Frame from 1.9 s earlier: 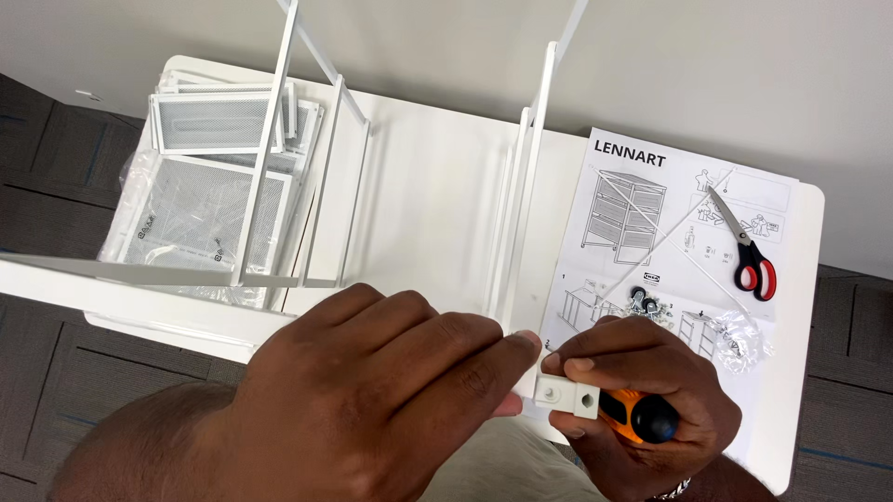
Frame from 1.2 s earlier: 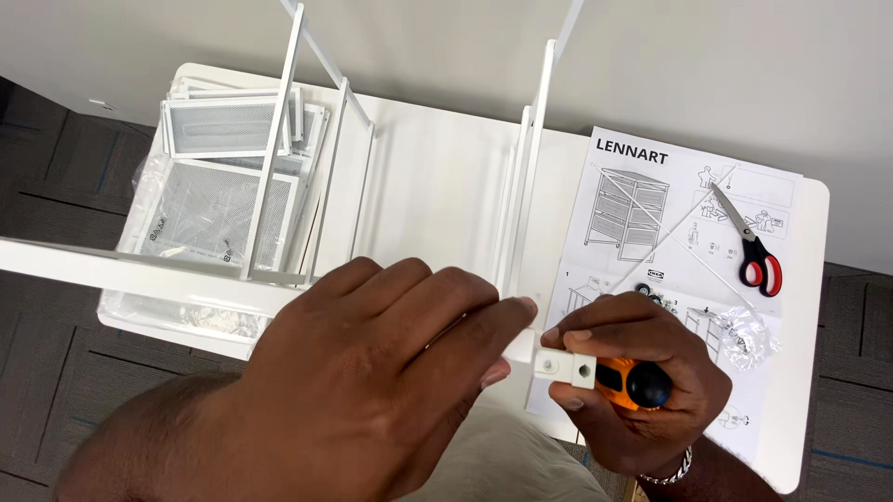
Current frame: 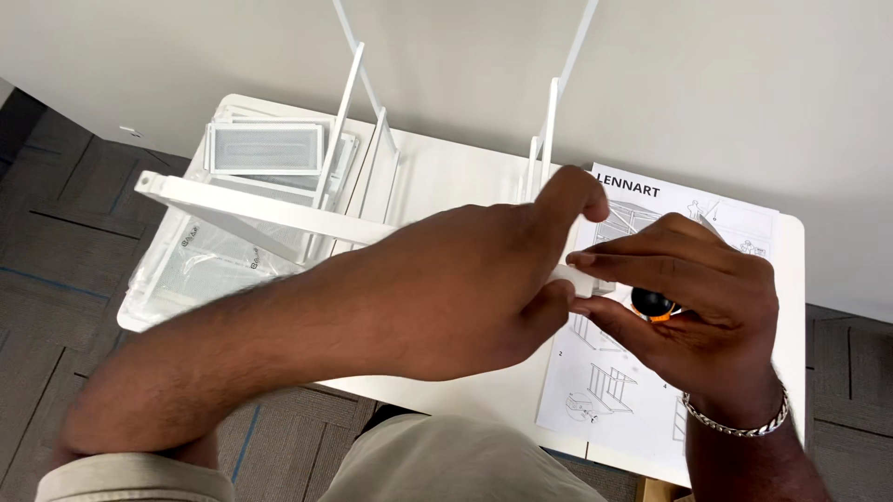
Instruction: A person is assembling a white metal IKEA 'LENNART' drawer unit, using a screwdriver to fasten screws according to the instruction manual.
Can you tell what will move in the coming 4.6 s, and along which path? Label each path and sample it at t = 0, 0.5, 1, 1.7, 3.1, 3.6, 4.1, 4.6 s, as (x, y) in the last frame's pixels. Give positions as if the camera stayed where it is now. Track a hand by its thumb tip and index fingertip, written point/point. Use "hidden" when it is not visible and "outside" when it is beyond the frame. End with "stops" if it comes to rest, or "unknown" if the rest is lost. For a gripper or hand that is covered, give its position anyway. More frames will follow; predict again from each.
orange and black screwdriver: (653, 303) (643, 311) (646, 292) (647, 314) (686, 278) (675, 285) (676, 279) (666, 280)
white metal crossbar with label: (363, 233) (380, 233) (384, 235) (441, 230) (459, 225) (430, 227) (418, 220) (415, 217)
white metal side frame with rails: (544, 160) (554, 203) (540, 207) (538, 210) (542, 210) (532, 215) (528, 213) (523, 211)
left hand: (560, 290)/(582, 231) (525, 281)/(504, 225) (138, 199)/(181, 162) (128, 180)/(207, 173) (284, 210)/(280, 185) (250, 211)/(252, 184) (238, 199)/(180, 125) (220, 185)/(188, 122)
right hand: (570, 303)/(588, 267) (624, 267)/(593, 262) (642, 274)/(594, 266) (654, 276)/(600, 266) (629, 260)/(673, 206) (602, 263)/(628, 234) (605, 269)/(615, 233) (595, 271)/(604, 230)

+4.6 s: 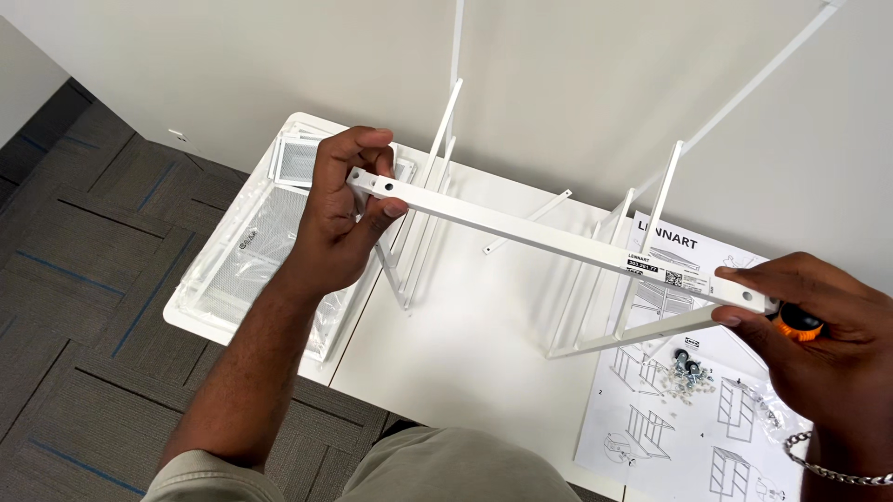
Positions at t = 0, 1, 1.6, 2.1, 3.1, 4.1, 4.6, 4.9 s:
orange and black screwdriver: (797, 322) (776, 325) (774, 322) (760, 321) (740, 328) (827, 343) (677, 383) (681, 404)
white metal crossbar with label: (565, 243) (530, 232) (529, 228) (527, 228) (525, 229) (506, 228) stops
white metal side frame with rails: (643, 248) (641, 244) (638, 243) (630, 244) (619, 240) (610, 239) stops
left hand: (396, 196)/(382, 139) (393, 190)/(400, 172) (391, 184)/(398, 166) (391, 183)/(398, 166) (394, 177)/(402, 168) (429, 207)/(420, 156) (647, 420)/(654, 413) (611, 375)/(615, 364)
right hand: (718, 309)/(729, 273) (717, 299)/(730, 282) (716, 301)/(724, 281) (699, 304)/(698, 279) (699, 314)/(713, 280) (886, 315)/(814, 284) (660, 383)/(660, 381) (667, 404)/(669, 401)

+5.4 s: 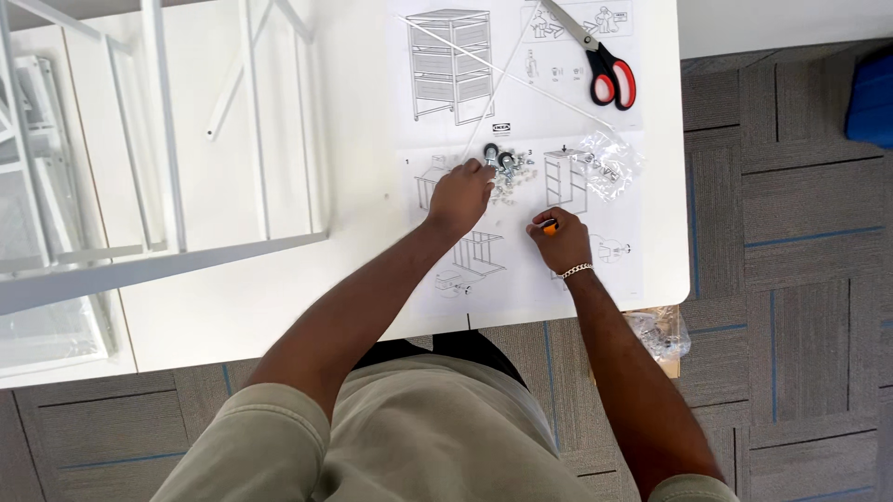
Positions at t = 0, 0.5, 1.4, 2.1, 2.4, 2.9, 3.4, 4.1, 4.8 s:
orange and black screwdriver: (547, 224) (552, 225) (492, 239) (505, 273) (502, 242) (476, 259) (467, 259) (77, 335) (56, 307)
left hand: (488, 185)/(489, 180) (502, 177)/(499, 166) (357, 177)/(332, 155) (306, 278)/(301, 277) (242, 153)/(241, 158) (243, 133)/(246, 119) (247, 152)/(241, 157) outside outside
right hand: (532, 228)/(534, 225) (536, 221)/(538, 220) (480, 208)/(482, 211) (490, 225)/(492, 239) (488, 229)/(487, 243) (453, 254)/(466, 258) (440, 261)/(462, 265) (14, 260)/outside outside

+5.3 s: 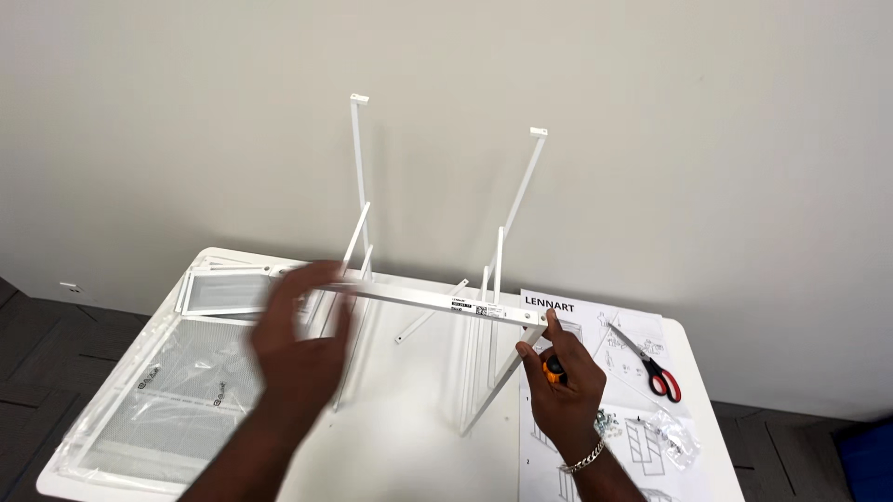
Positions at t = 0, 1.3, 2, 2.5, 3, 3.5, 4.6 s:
orange and black screwdriver: (554, 370) (562, 342) (669, 261) (592, 239) (561, 227) stops
left hand: (341, 291)/(334, 273) (518, 313)/(512, 316) (512, 313)/(515, 320) (519, 312)/(513, 311) (522, 312)/(517, 309) (514, 310)/(518, 308) (521, 313)/(519, 312)
right hand: (523, 346)/(551, 313) (535, 319)/(535, 312) (741, 210)/(730, 213) (631, 196)/(625, 185) (599, 195)/(564, 163) (551, 194)/(577, 169) (546, 188)/(547, 168)

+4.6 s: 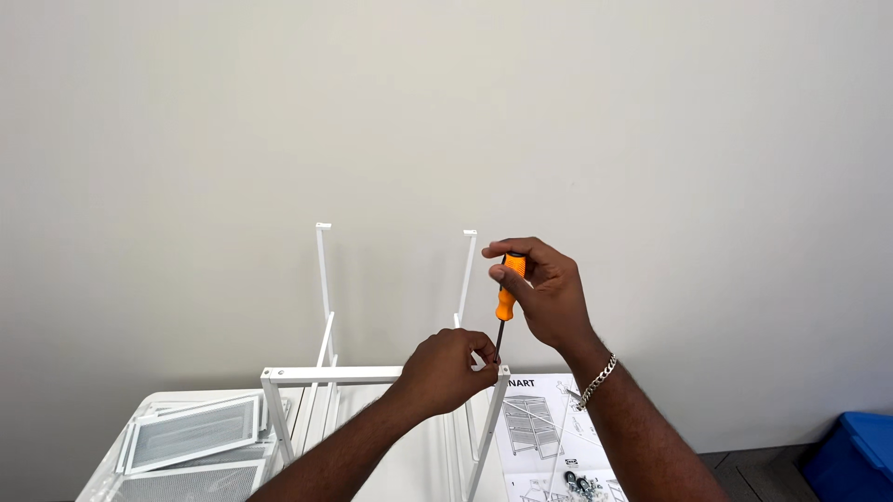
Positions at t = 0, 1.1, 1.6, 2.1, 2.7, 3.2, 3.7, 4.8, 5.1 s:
left hand: (495, 370)/(493, 371) (498, 370)/(494, 370) (499, 372)/(490, 369) (494, 371)/(495, 371) (497, 365)/(494, 367) (493, 352)/(501, 360) (503, 339)/(501, 342) (511, 314)/(515, 306) (528, 326)/(512, 297)
right hand: (494, 266)/(492, 253) (505, 270)/(510, 254) (507, 276)/(519, 255) (511, 268)/(512, 229) (511, 265)/(494, 250) (495, 268)/(511, 249) (523, 265)/(504, 245) (525, 268)/(527, 251) (517, 278)/(522, 253)

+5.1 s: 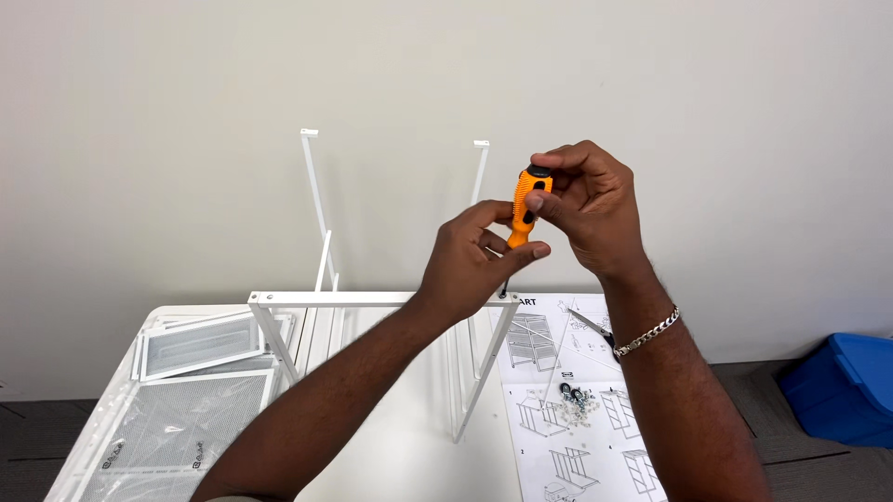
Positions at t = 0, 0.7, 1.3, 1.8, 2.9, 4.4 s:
left hand: (542, 249)/(525, 217) (516, 232)/(529, 211) (526, 243)/(529, 231) (537, 255)/(529, 231) (534, 251)/(532, 234) (528, 249)/(537, 230)
right hand: (533, 195)/(540, 166) (531, 195)/(513, 159) (536, 202)/(539, 154) (523, 202)/(539, 173) (501, 178)/(533, 172) (518, 199)/(552, 175)

